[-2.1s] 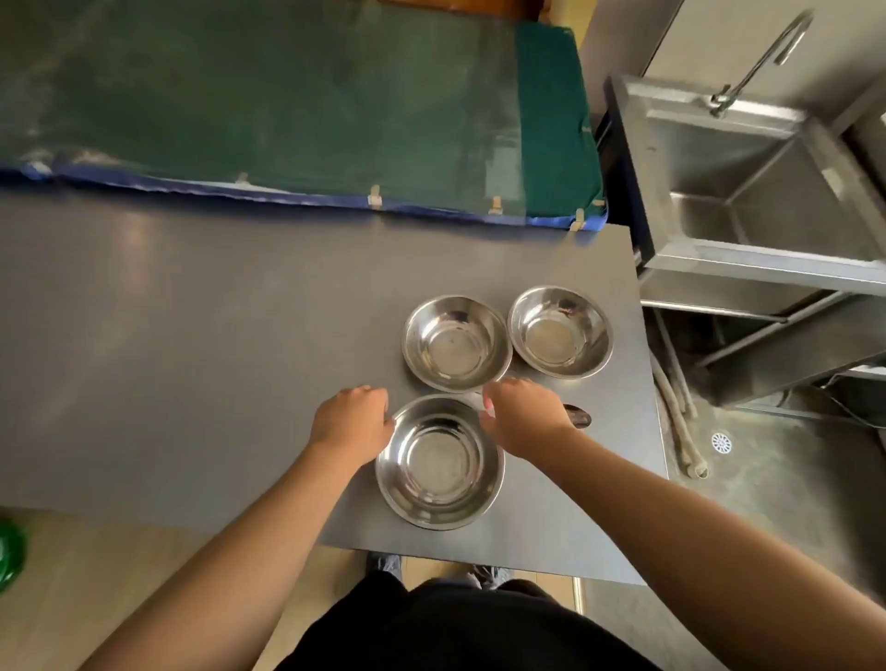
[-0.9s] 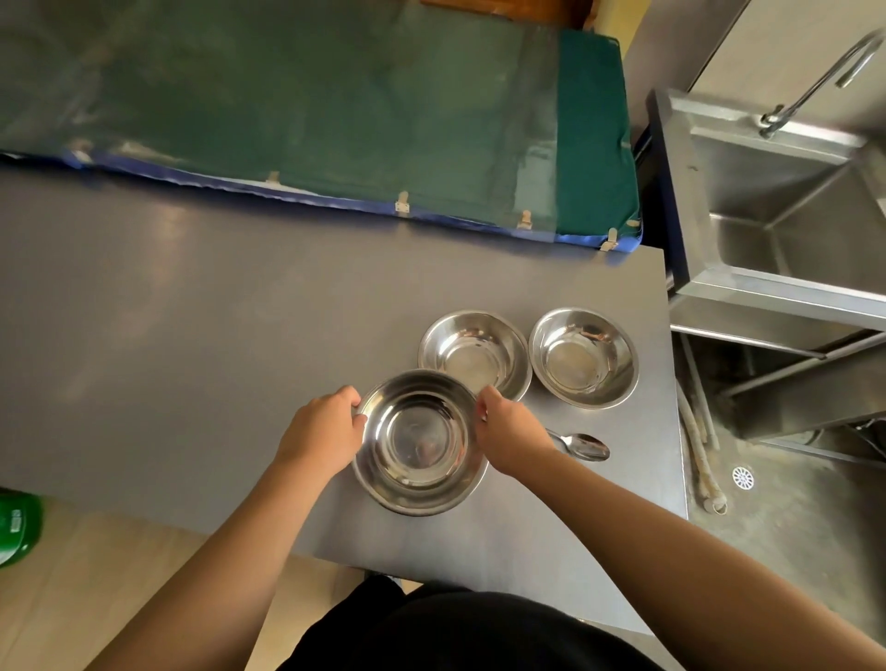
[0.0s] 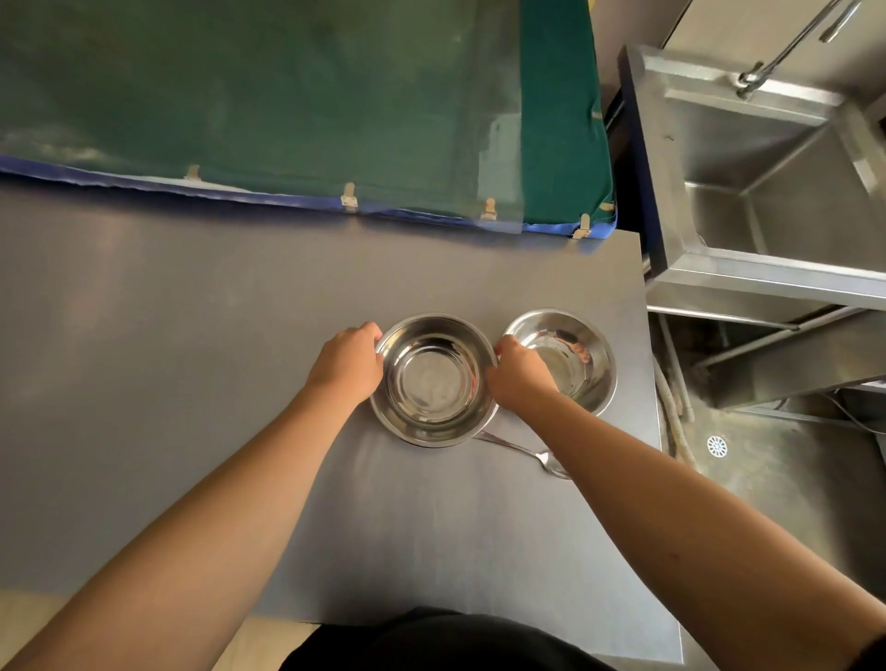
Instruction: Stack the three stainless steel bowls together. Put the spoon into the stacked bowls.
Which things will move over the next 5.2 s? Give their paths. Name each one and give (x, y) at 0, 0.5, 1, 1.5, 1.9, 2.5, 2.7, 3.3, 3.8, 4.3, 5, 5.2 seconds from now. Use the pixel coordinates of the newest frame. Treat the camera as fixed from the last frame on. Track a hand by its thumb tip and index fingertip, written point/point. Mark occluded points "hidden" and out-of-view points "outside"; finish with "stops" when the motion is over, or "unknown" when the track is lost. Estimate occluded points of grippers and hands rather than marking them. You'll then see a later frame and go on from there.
stainless steel bowl: (562, 360) (562, 360) (562, 360) (558, 363) (563, 339) (433, 394) (418, 408) stops
metal spoon: (530, 454) (530, 454) (530, 454) (530, 454) (530, 454) (530, 454) (530, 454) (530, 454) (530, 454) (499, 438) (430, 418) (414, 442)
left hand: (374, 351)/(376, 339) (380, 361)/(377, 354) (385, 383)/(379, 358) (386, 401)/(372, 372) (373, 414)/(359, 387) (357, 434)/(354, 411) (335, 435)/(347, 412) (354, 437)/(348, 407) (362, 430)/(349, 398) (362, 426)/(345, 391) (361, 432)/(350, 404) (360, 434)/(351, 408)
right hand: (502, 369)/(501, 356) (503, 365)/(499, 359) (595, 377)/(601, 364) (589, 411)/(591, 407) (590, 391)/(587, 381) (489, 421)/(481, 413) (476, 432)/(468, 420) (471, 430)/(468, 430) (502, 427)/(508, 413) (522, 437)/(515, 441) (456, 412)/(452, 405) (437, 447)/(433, 450)

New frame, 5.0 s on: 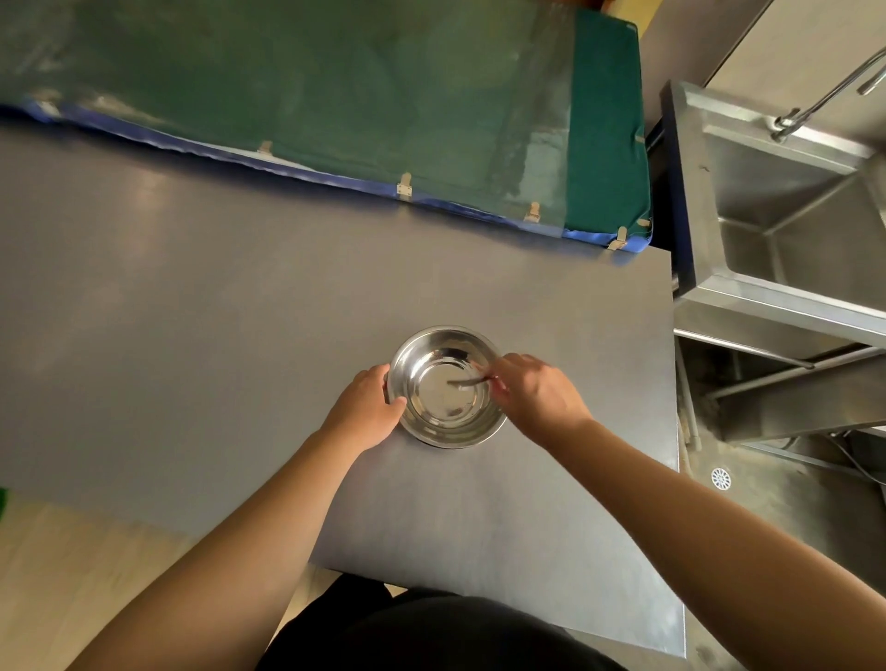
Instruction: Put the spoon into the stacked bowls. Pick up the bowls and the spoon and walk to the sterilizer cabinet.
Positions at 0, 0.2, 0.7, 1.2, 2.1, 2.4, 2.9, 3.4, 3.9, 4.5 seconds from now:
stainless steel bowl: (447, 387) (447, 387) (447, 387) (447, 387) (453, 389) (462, 411) (579, 503) outside outside hidden
metal spoon: (478, 380) (460, 400) (460, 415) (462, 416) (455, 410) (462, 436) (583, 554) outside outside hidden
left hand: (401, 396)/(390, 371) (400, 398)/(392, 375) (403, 401)/(392, 370) (406, 400)/(391, 368) (414, 376)/(404, 359) (416, 382)/(417, 382) (527, 443)/(543, 430) outside outside unknown
right hand: (497, 383)/(493, 377) (476, 414)/(472, 415) (490, 454)/(479, 444) (486, 436)/(482, 434) (513, 408)/(513, 382) (523, 438)/(525, 416) (650, 564)/(654, 537) outside outside unknown

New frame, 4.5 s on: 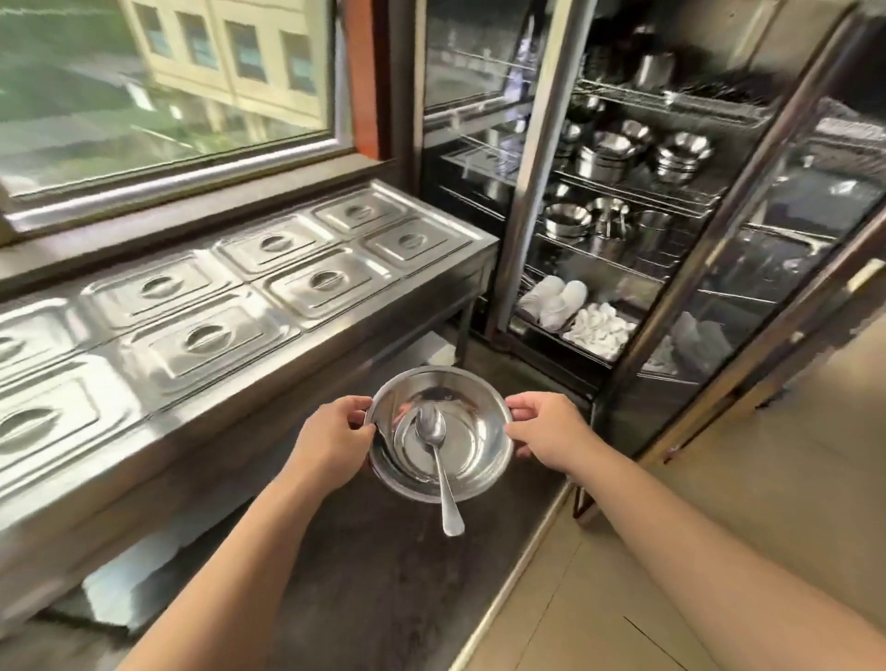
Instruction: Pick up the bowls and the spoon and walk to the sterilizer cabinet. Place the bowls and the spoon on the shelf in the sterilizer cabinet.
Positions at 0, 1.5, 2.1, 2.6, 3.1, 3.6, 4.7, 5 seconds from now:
stainless steel bowl: (439, 433) (603, 225) (648, 180) (670, 179) (679, 190) (684, 190) stops
metal spoon: (439, 463) (597, 230) (639, 183) (664, 181) (674, 192) (679, 190) (676, 185) (672, 182)
left hand: (372, 424)/(378, 405) (579, 200)/(585, 196) (624, 158)/(626, 164) (653, 159)/(646, 169) (666, 167)/(653, 181) (666, 174)/(672, 166) (617, 207)/(623, 192) (615, 208)/(623, 192)
right hand: (505, 432)/(498, 409) (644, 234)/(637, 228) (675, 179)/(674, 182) (698, 170)/(696, 175) (701, 179)/(705, 188) (698, 184)/(712, 190) (677, 194)/(675, 194) (671, 187)/(668, 185)

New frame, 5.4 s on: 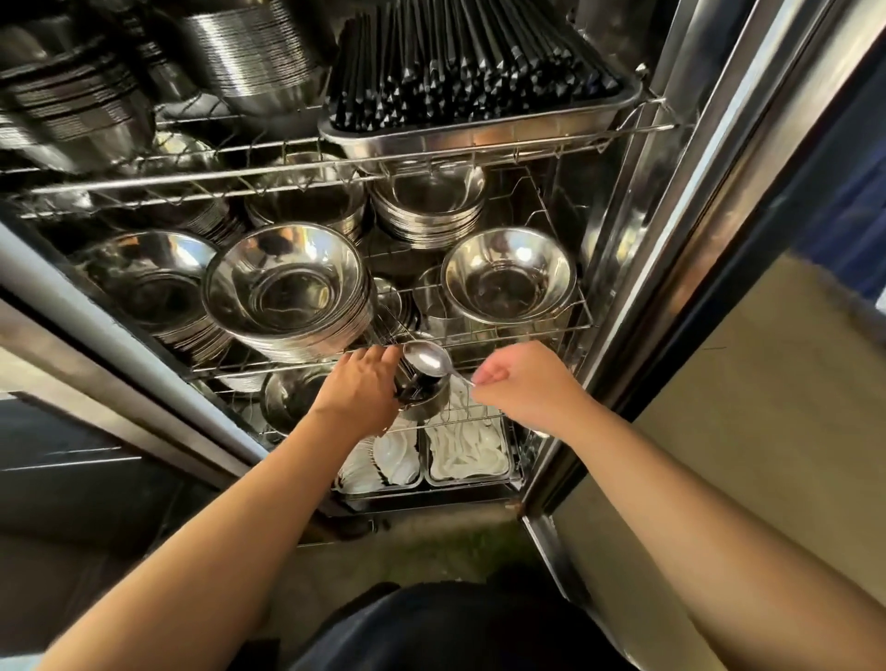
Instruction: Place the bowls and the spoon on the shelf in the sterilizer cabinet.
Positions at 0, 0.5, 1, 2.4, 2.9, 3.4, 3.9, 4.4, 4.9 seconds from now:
stainless steel bowl: (508, 277) (508, 277) (508, 277) (508, 277) (508, 277) (490, 281) (464, 290) (450, 294) (448, 292)
metal spoon: (454, 372) (431, 393) hidden hidden hidden hidden hidden hidden hidden
left hand: (395, 395)/(396, 342) (388, 394)/(393, 338) (394, 397)/(394, 340) (443, 357)/(438, 298) (491, 336)/(467, 268) (485, 333)/(442, 279) (456, 341)/(412, 289) (440, 339)/(398, 294) (437, 343)/(405, 284)
right hand: (475, 394)/(469, 392) (439, 404)/(449, 401) (423, 395)/(423, 393) (497, 330)/(506, 328) (517, 309)/(566, 269) (499, 320)/(552, 279) (465, 338)/(524, 287) (448, 341)/(510, 290) (457, 336)/(503, 293)

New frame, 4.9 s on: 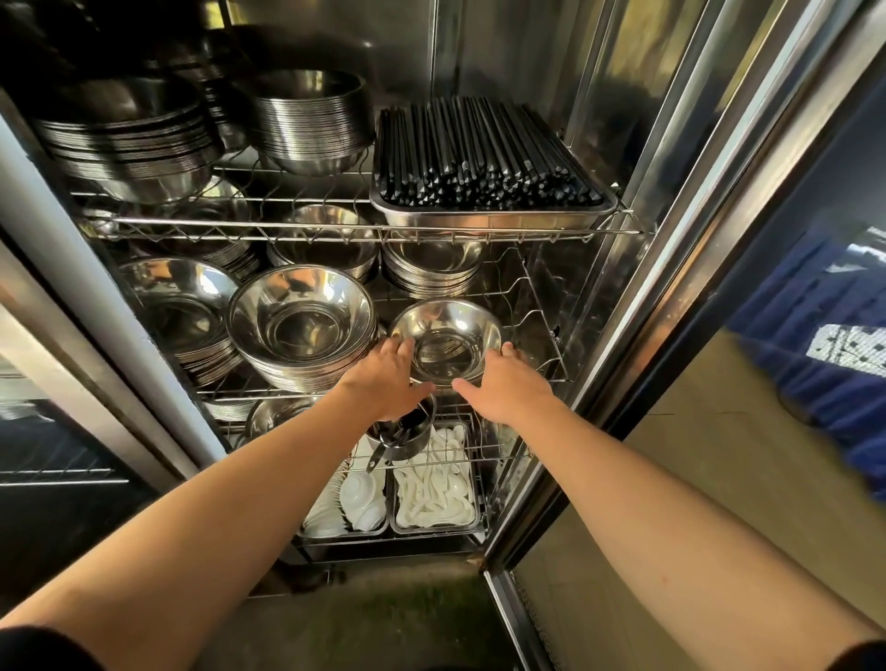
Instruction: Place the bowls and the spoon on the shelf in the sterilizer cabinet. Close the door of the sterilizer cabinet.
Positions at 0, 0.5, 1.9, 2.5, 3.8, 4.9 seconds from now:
glass sterilizer cabinet door with metal frame: (734, 401) (734, 401) outside outside (425, 520) (381, 285)
left hand: (434, 385)/(409, 330) (489, 375)/(482, 342) unknown
right hand: (454, 380)/(493, 346) (526, 387)/(546, 377) unknown

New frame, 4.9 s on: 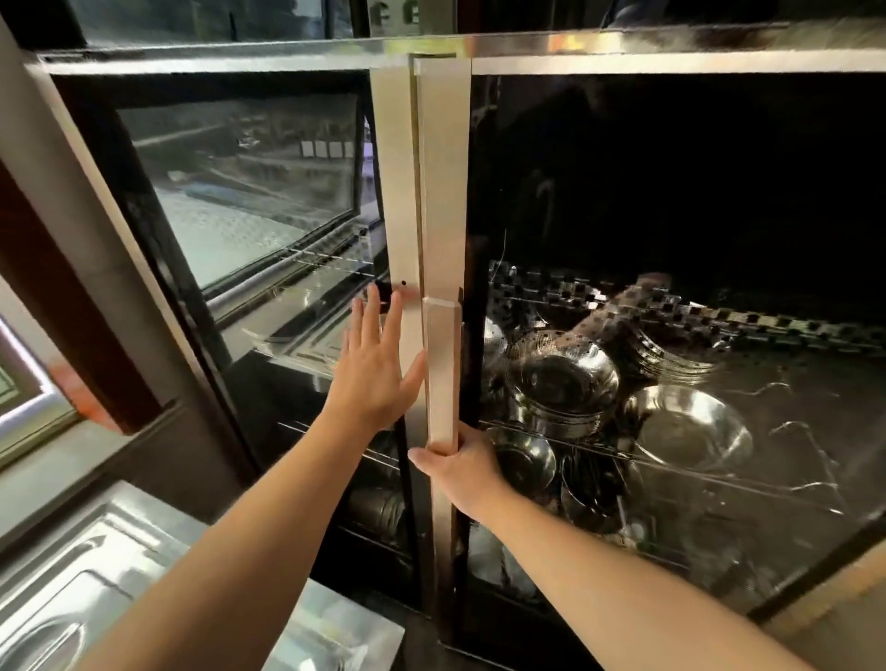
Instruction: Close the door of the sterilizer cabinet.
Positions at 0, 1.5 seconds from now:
left hand: (427, 348)/(395, 288) (436, 368)/(396, 292)
right hand: (406, 453)/(426, 455) (414, 425)/(427, 420)

